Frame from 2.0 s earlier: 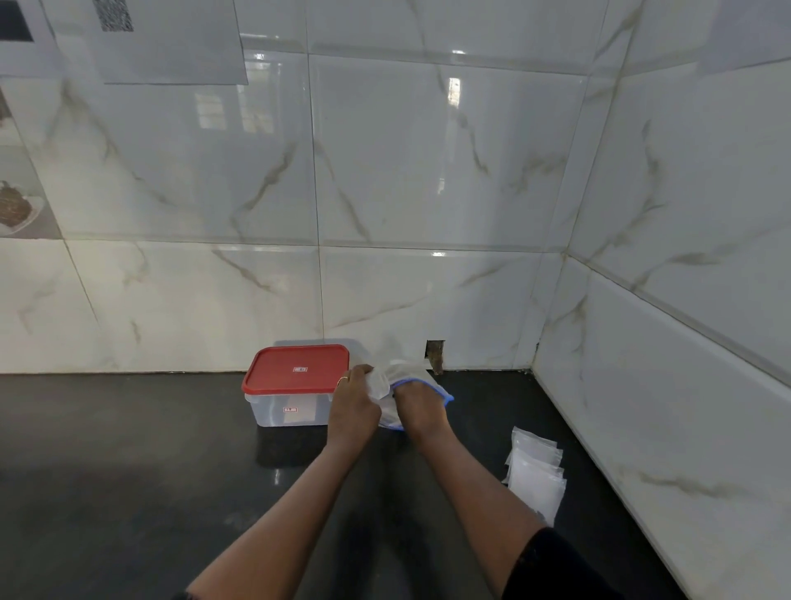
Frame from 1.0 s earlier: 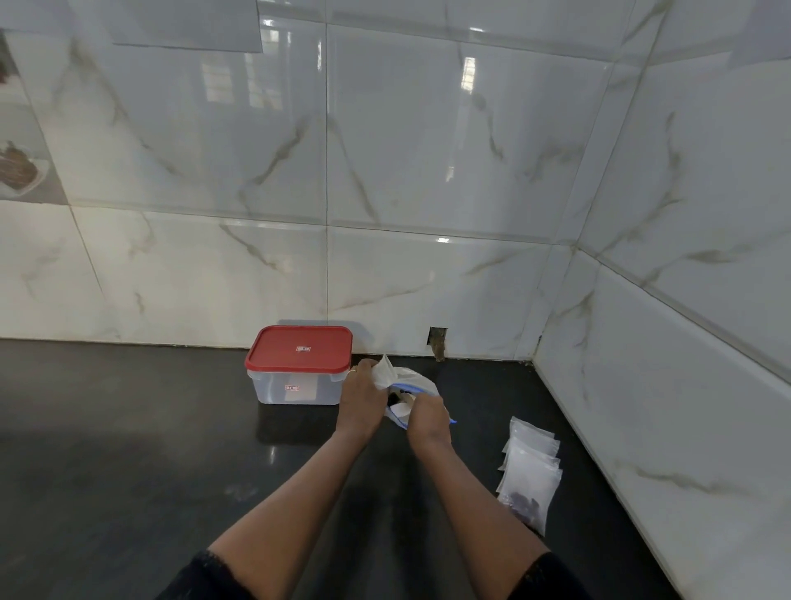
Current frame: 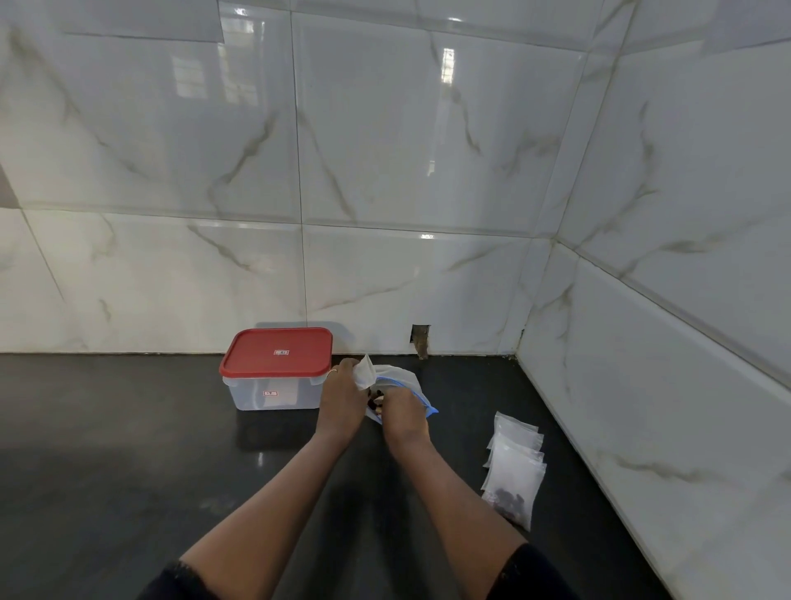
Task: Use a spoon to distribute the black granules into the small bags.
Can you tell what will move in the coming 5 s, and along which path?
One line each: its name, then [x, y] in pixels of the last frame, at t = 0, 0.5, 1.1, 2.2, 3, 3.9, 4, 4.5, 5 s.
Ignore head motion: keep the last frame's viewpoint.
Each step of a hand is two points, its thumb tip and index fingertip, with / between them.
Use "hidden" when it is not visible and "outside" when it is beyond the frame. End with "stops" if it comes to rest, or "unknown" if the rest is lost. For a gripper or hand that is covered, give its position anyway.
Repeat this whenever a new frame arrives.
wooden spoon: [379, 403] [387, 402] [388, 420] hidden [386, 389] [372, 397] [373, 398] [395, 399] [418, 402]
small clear plastic bag: [365, 372] [363, 380] [371, 388] [362, 374] stops
large zip bag with blue seal: [395, 387] [393, 390] [397, 398] [406, 375] [409, 378] [404, 377] [405, 376] [413, 383] [409, 393]
left hand: [362, 380]/[358, 371] [369, 386]/[356, 367] [376, 395]/[368, 371] [375, 379]/[362, 363] [370, 378]/[357, 355] [374, 381]/[363, 355] [375, 380]/[364, 355] [387, 382]/[364, 351] [387, 387]/[357, 354]
right hand: [391, 404]/[386, 406] [398, 407]/[394, 407] [421, 412]/[426, 409] [402, 393]/[393, 389] [421, 400]/[415, 395] [394, 391]/[394, 390] [402, 403]/[395, 402] [420, 399]/[424, 397] [438, 396]/[440, 401]

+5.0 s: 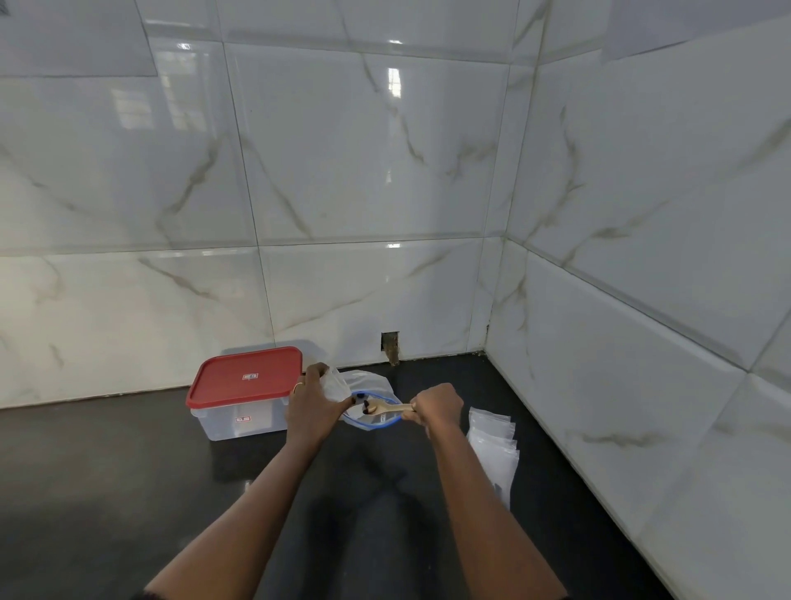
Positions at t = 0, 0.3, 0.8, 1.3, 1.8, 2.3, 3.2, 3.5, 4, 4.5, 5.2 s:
wooden spoon: [391, 407] [398, 414] [395, 390] [347, 393] [332, 397] [337, 393] [354, 402] [354, 402] [354, 403] [354, 404] [357, 395]
small clear plastic bag: [334, 385] [333, 396] [331, 405] [329, 405] [331, 404] [325, 404] [317, 395] [318, 403] [324, 400] [320, 385] [329, 381]
large zip bag with blue seal: [368, 397] [364, 413] [364, 413] [364, 413] [364, 413] [364, 413] [349, 399] [349, 390] [357, 399] [355, 393] [351, 385]
left hand: [358, 396]/[326, 368] [356, 402]/[328, 376] [357, 411]/[330, 387] [358, 413]/[328, 388] [356, 418]/[331, 388] [346, 413]/[324, 392] [338, 393]/[318, 386] [335, 417]/[319, 390] [339, 408]/[321, 388] [339, 388]/[322, 376] [343, 383]/[327, 368]
right hand: [409, 398]/[412, 403] [425, 403]/[423, 406] [438, 389]/[424, 388] [371, 375]/[357, 366] [349, 400]/[327, 383] [373, 383]/[343, 377] [375, 409]/[365, 401] [347, 397]/[340, 409] [352, 426]/[343, 434] [363, 411]/[360, 411] [364, 399]/[361, 402]

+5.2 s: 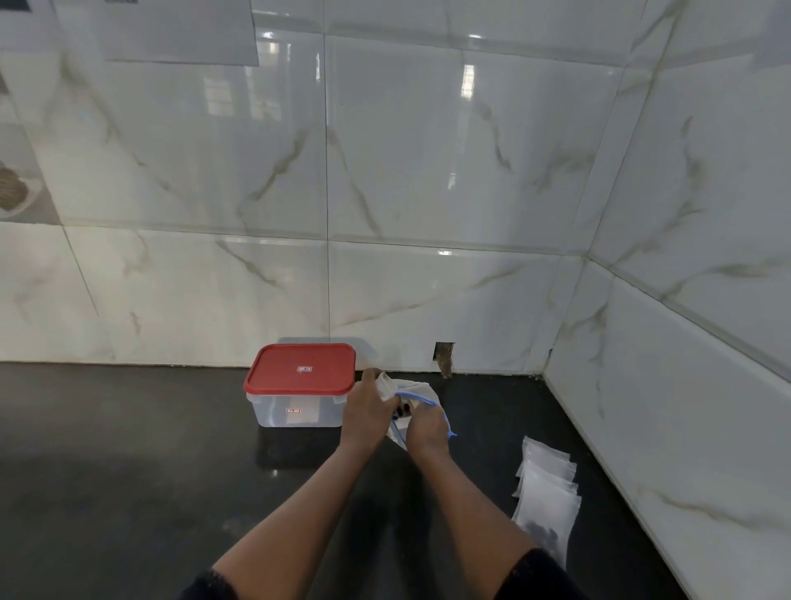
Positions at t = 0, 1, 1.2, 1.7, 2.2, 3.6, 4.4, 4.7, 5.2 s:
wooden spoon: [409, 406] [400, 410] [395, 409] [398, 413] [400, 416] [417, 396] [406, 413] [399, 415] [390, 409]
small clear plastic bag: [384, 387] [380, 385] [380, 385] [371, 385] [387, 386] [383, 402] [369, 389] stops
large zip bag with blue seal: [414, 401] [411, 404] [410, 401] [401, 399] [418, 402] [415, 416] [401, 402] [399, 396] [393, 395]
left hand: [398, 392]/[383, 373] [391, 392]/[379, 370] [390, 393]/[379, 369] [383, 394]/[372, 369] [399, 394]/[385, 373] [406, 410]/[380, 383] [390, 394]/[373, 376] [387, 393]/[369, 374] [381, 394]/[364, 374]
right hand: [416, 411]/[412, 414] [423, 411]/[411, 409] [416, 413]/[401, 409] [411, 409]/[401, 406] [421, 420]/[424, 418] [438, 392]/[429, 373] [432, 413]/[426, 402] [410, 414]/[405, 412] [412, 408]/[406, 407]

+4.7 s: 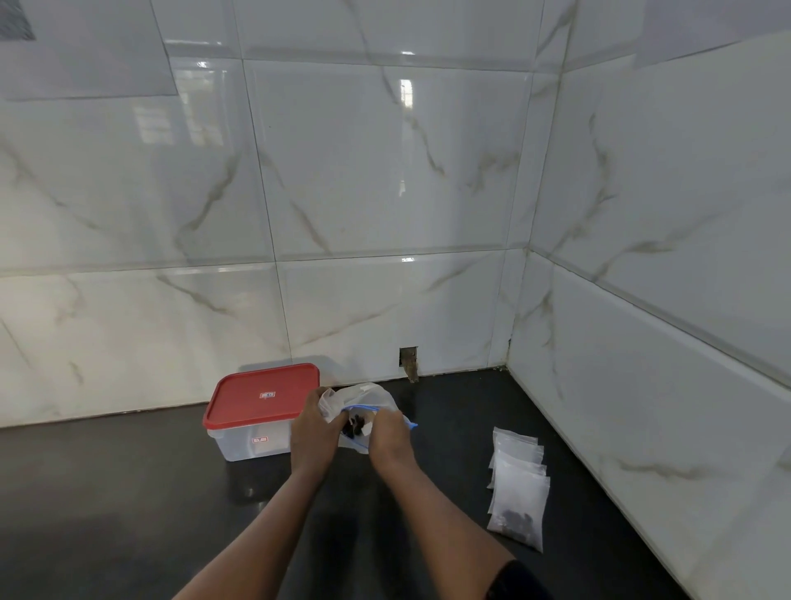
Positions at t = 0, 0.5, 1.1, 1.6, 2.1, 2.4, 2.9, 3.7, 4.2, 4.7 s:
wooden spoon: [367, 427] [358, 423] [344, 434] [344, 431] [375, 424] [390, 422] [394, 439] [386, 423] [403, 391] [362, 392]
small clear plastic bag: [330, 406] [328, 406] [324, 409] [322, 411] [336, 403] [338, 403] [337, 410] [332, 407] [346, 410] [339, 405]
large zip bag with blue seal: [365, 408] [359, 408] [357, 413] [355, 411] [368, 410] [374, 411] [374, 417] [372, 412] [380, 421] [380, 421]
left hand: [351, 407]/[332, 390] [346, 408]/[328, 391] [340, 411]/[321, 392] [339, 414]/[318, 393] [355, 405]/[329, 387] [359, 406]/[332, 391] [359, 412]/[334, 401] [352, 411]/[327, 395] [367, 417]/[339, 391] [362, 409]/[331, 388]
right hand: [378, 424]/[374, 423] [379, 417]/[374, 418] [368, 431]/[354, 427] [365, 422]/[366, 422] [386, 431]/[393, 422] [417, 417]/[411, 416] [411, 423]/[410, 424] [408, 417]/[402, 417] [437, 382]/[427, 387] [392, 382]/[371, 371]

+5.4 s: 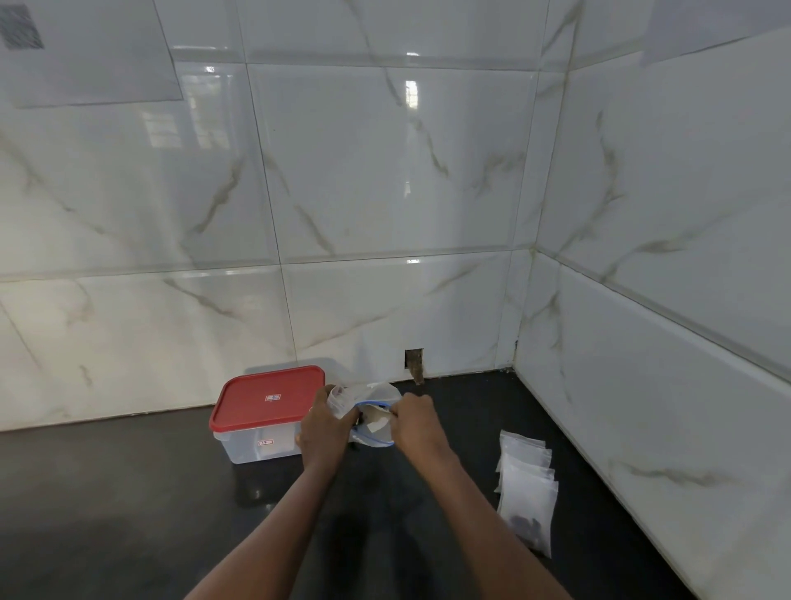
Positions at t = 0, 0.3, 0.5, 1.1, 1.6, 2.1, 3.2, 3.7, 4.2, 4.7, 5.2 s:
wooden spoon: [378, 411] [367, 415] [365, 417] [351, 416] [357, 422] [364, 429] [432, 406] [393, 397] [388, 385] [366, 425] hidden
small clear plastic bag: [340, 401] [336, 402] [336, 402] [325, 400] [326, 405] [339, 404] [357, 406] [359, 415] [350, 408] [328, 418] [334, 414]
large zip bag with blue seal: [374, 409] [374, 404] [371, 405] [360, 403] [361, 405] [374, 407] [390, 420] [390, 420] [390, 420] [366, 411] [368, 412]
left hand: [359, 403]/[336, 388] [357, 403]/[334, 389] [354, 403]/[334, 388] [343, 401]/[322, 384] [342, 407]/[324, 391] [354, 404]/[332, 392] [375, 411]/[350, 392] [379, 419]/[350, 393] [367, 413]/[340, 393] [347, 415]/[324, 404] [348, 412]/[332, 398]
right hand: [404, 413]/[397, 407] [379, 418]/[370, 423] [377, 416]/[373, 420] [366, 414]/[361, 417] [349, 416]/[348, 421] [382, 424]/[386, 423] [469, 399]/[457, 402] [420, 380]/[412, 380] [416, 367]/[403, 363] [384, 428]/[377, 427] [365, 423]/[363, 429]

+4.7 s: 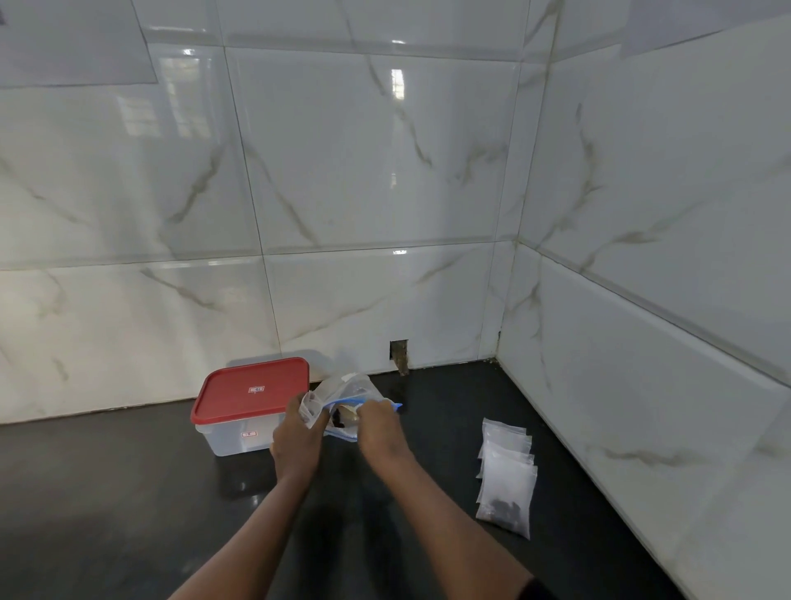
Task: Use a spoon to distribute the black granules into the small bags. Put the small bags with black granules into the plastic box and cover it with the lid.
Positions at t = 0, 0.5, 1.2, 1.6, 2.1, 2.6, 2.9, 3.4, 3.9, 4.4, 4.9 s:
wooden spoon: [350, 414] hidden hidden [334, 419] [328, 430] [341, 428] [353, 429] [393, 416] [352, 409] [359, 392] [426, 426]
small clear plastic bag: [311, 408] [318, 404] [317, 405] [311, 403] [309, 408] [319, 407] [316, 410] [325, 410] [326, 419] stops
large zip bag with blue seal: [350, 401] [351, 402] [350, 401] [347, 404] [343, 412] [350, 405] [350, 412] [359, 419] stops
left hand: [331, 405]/[308, 395] [332, 402]/[315, 389] [329, 403]/[312, 390] [322, 402]/[304, 389] [319, 408]/[301, 393] [328, 409]/[309, 394] [327, 412]/[306, 399] [340, 415]/[316, 399] [341, 423]/[318, 401] [337, 416]/[315, 400] [347, 427]/[316, 402]
right hand: [368, 417]/[361, 417] [349, 413]/[347, 419] [354, 413]/[348, 414] [346, 417]/[346, 420] [354, 423]/[351, 423] [357, 426]/[361, 422] [376, 422]/[372, 424] [436, 415]/[418, 419] [380, 397]/[371, 394] [384, 394]/[377, 374] [426, 463]/[425, 427]

